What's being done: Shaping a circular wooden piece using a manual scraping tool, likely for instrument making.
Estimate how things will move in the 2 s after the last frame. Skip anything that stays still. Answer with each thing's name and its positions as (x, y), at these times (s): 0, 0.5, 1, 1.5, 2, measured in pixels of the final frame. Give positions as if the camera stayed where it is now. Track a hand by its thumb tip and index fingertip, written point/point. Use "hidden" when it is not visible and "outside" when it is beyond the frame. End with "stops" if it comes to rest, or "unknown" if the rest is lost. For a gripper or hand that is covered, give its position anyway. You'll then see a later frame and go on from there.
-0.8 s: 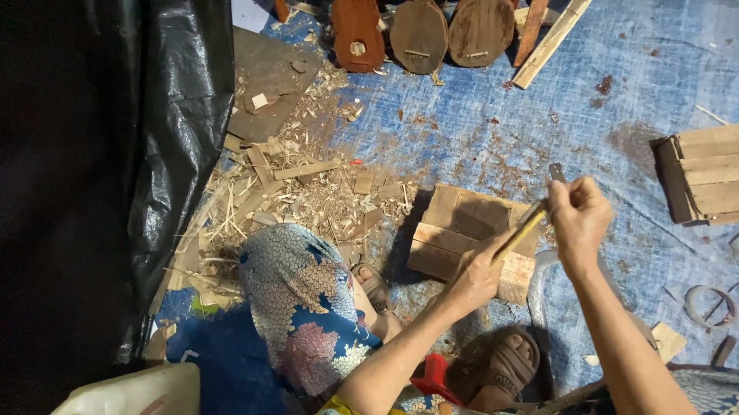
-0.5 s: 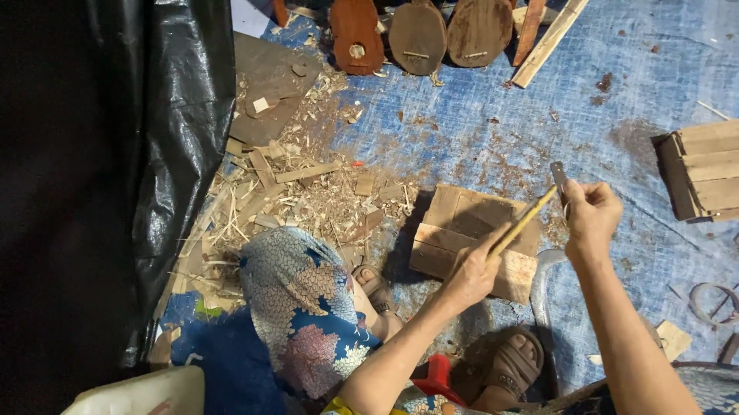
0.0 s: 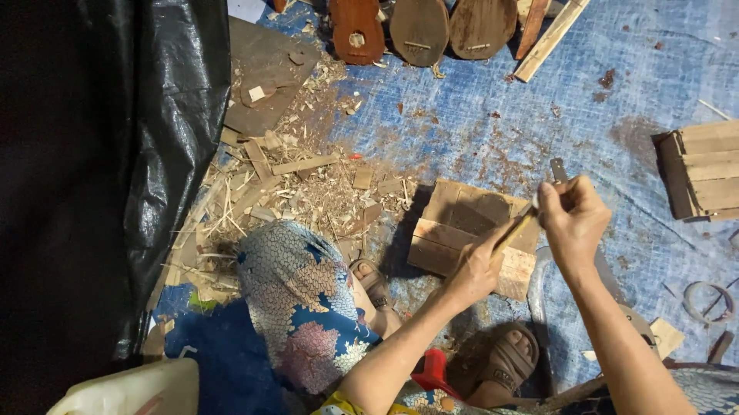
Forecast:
right hand: (545, 185)/(551, 198) (546, 188)/(552, 206) (549, 189)/(553, 202) (568, 186)/(571, 199) (561, 184)/(562, 197)

